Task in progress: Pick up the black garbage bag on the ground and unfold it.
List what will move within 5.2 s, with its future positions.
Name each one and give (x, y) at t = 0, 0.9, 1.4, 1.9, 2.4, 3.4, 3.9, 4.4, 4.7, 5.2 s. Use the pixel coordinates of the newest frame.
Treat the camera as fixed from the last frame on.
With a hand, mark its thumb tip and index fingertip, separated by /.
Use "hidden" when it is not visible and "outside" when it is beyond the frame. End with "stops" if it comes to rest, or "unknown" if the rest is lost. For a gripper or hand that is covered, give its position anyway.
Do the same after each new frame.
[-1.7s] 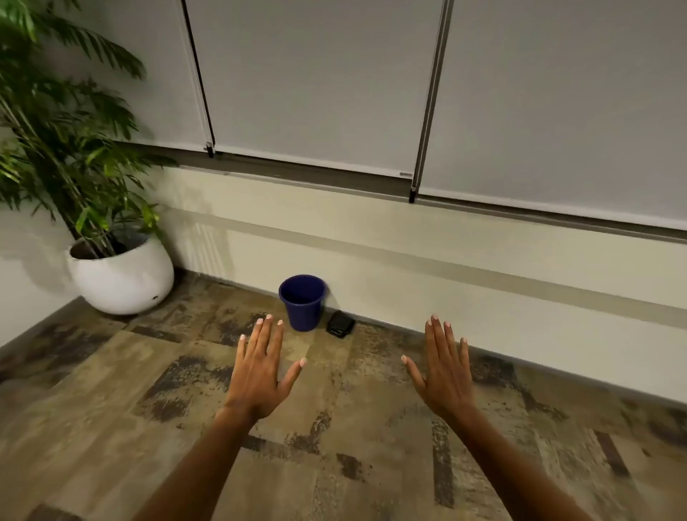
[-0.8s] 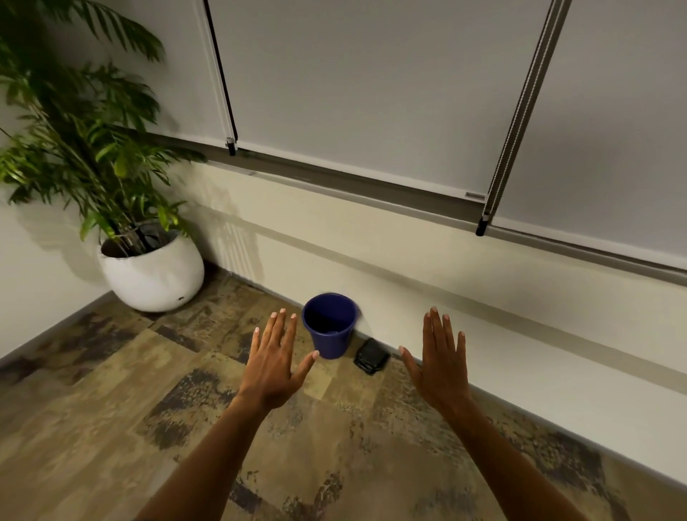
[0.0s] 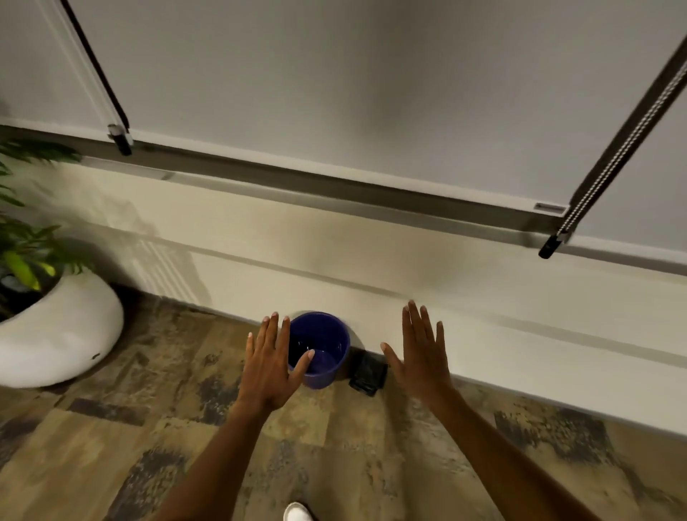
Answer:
black garbage bag: (367, 372) (367, 372) (367, 372) (365, 377) (364, 379) (360, 353) (372, 359) (368, 371) (360, 374) (364, 368)
left hand: (310, 351)/(283, 316) (306, 352)/(287, 337) (321, 401)/(306, 387) (321, 400)/(313, 386) (328, 403)/(325, 392) (357, 374)/(357, 371) (353, 373)/(353, 375) (355, 367)/(349, 374) (358, 361)/(351, 370) (362, 369)/(357, 353)
right hand: (385, 343)/(407, 307) (353, 341)/(364, 320) (360, 380)/(365, 361) (360, 381)/(363, 369) (360, 369)/(360, 371) (358, 349)/(357, 350) (379, 340)/(379, 339) (389, 345)/(389, 344) (356, 383)/(359, 369) (361, 365)/(361, 365)

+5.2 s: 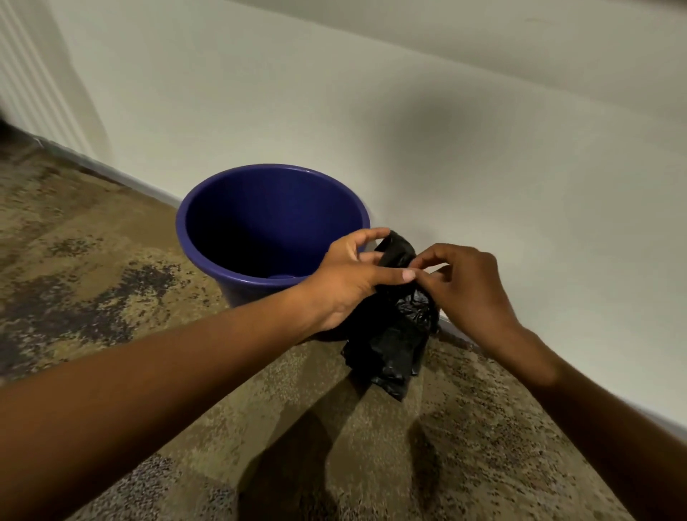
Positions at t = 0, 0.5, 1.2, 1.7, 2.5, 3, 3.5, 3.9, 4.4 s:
black garbage bag: (399, 301) (396, 287) (399, 271) (377, 281) (391, 257) (394, 239) (432, 220) (414, 218) (389, 229)
left hand: (411, 278)/(396, 235) (396, 265)/(377, 256) (407, 252)/(405, 260) (391, 225)/(383, 240) (383, 229)/(389, 239) (430, 238)/(410, 229) (402, 322)/(410, 301) (403, 242)/(397, 256) (393, 189)/(342, 190)
right hand: (406, 269)/(407, 269) (409, 250)/(417, 243) (416, 222)/(419, 223) (374, 248)/(379, 235) (411, 217)/(405, 233) (419, 186)/(408, 212) (539, 48)/(525, 43) (388, 276)/(418, 251) (409, 269)/(408, 261)

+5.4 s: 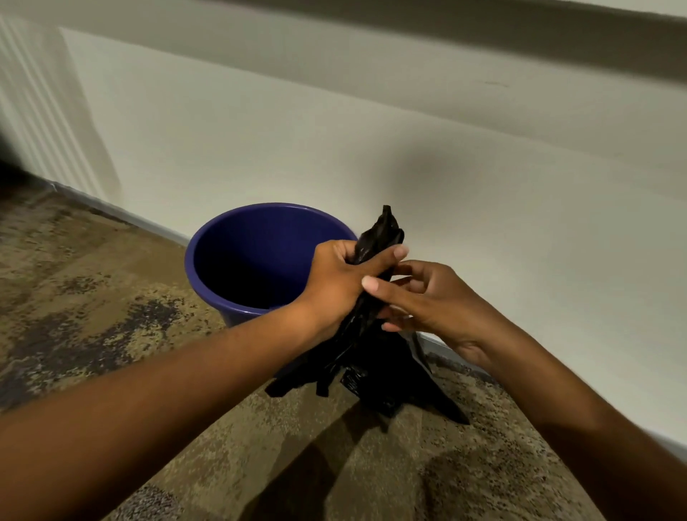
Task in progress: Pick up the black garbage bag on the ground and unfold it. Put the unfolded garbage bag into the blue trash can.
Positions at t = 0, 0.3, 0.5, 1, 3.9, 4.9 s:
black garbage bag: (363, 317) (376, 322) (390, 293) (405, 269) hidden (279, 268)
left hand: (404, 252)/(394, 272) (388, 228)/(380, 270) (360, 214)/(353, 248) (329, 202)/(344, 217) unknown
right hand: (367, 280)/(369, 273) (393, 287)/(391, 278) (446, 254)/(441, 250) (521, 242)/(505, 233) unknown

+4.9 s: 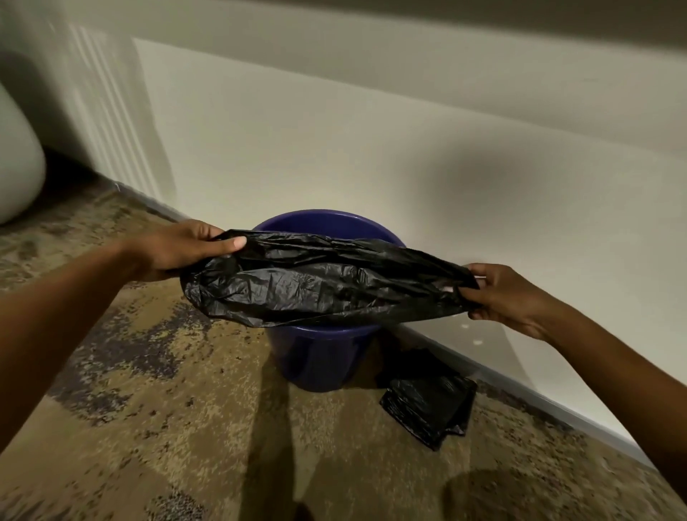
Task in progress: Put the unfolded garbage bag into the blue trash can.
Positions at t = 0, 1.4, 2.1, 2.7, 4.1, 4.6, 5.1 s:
black garbage bag: (327, 279) (323, 278) (323, 274) (326, 279) (314, 289) (321, 294) (325, 296)
left hand: (243, 248)/(243, 263) (223, 225)/(228, 225) (260, 226)/(255, 205) (286, 219)/(290, 208) (262, 216)/(256, 219) (269, 221)/(262, 225) (242, 243)/(246, 246)
right hand: (454, 293)/(446, 281) (428, 253)/(431, 246) (403, 229)/(397, 228) (384, 217)/(378, 216) (330, 212)/(328, 214) (338, 212)/(336, 209) (355, 219)/(346, 219)

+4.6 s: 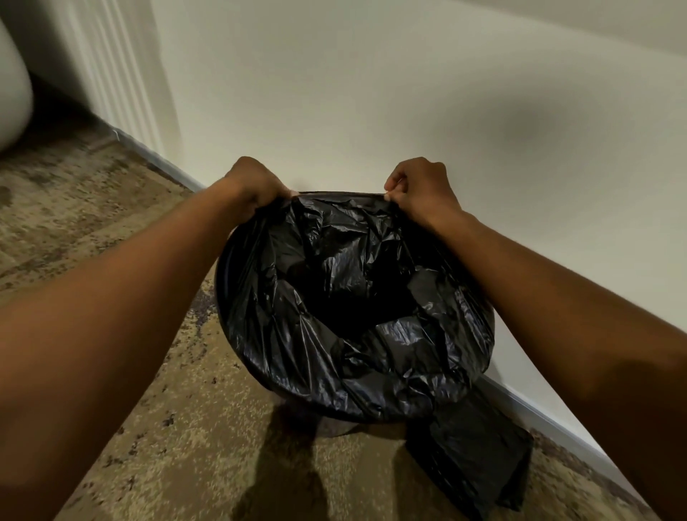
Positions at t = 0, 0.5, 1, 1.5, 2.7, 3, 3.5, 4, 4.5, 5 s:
left hand: (297, 198)/(287, 201) (257, 223)/(263, 227) (292, 177)/(263, 198) (276, 234)/(254, 238) (221, 244)/(213, 246) (219, 256)/(218, 259) (258, 201)/(254, 208) (276, 207)/(267, 212) (277, 194)/(269, 198) (281, 203)/(271, 206)
right hand: (391, 196)/(388, 191) (413, 208)/(400, 207) (453, 227)/(446, 233) (443, 258)/(463, 273) (473, 303)/(467, 308) (471, 309)/(451, 311) (474, 231)/(470, 241) (364, 221)/(359, 205) (366, 185)/(365, 186) (365, 191)/(369, 193)

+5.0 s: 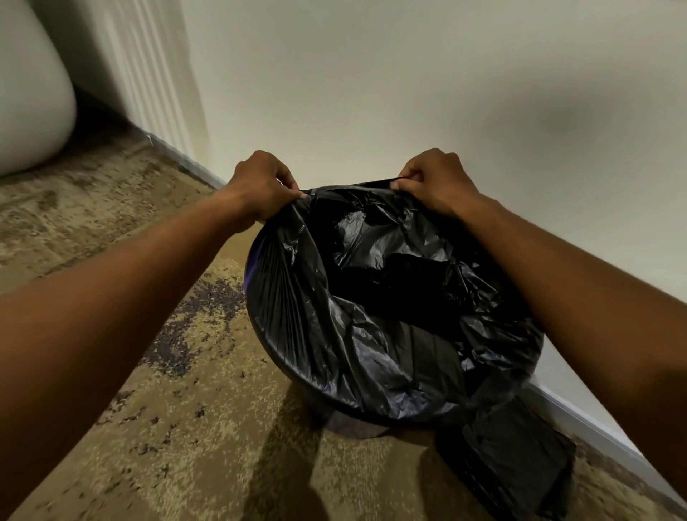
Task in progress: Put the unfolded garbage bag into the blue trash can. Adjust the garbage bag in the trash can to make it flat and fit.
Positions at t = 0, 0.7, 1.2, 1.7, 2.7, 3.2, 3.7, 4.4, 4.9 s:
black garbage bag: (389, 304) (391, 337) (393, 310) (398, 305) (391, 300) (395, 308) (393, 306) (398, 318) (397, 330)
left hand: (307, 197)/(297, 200) (302, 216)/(306, 223) (301, 208)/(290, 230) (278, 248)/(252, 248) (233, 270)/(230, 283) (252, 320)/(267, 331) (248, 276)/(247, 281) (392, 419)/(365, 413) (398, 412)/(379, 407)
right hand: (392, 184)/(396, 186) (436, 220)/(440, 231) (485, 253)/(468, 271) (537, 303)/(499, 304) (545, 348)/(532, 337) (544, 290)/(542, 279) (418, 346)/(392, 326) (363, 304)/(373, 318) (391, 337)/(394, 338)

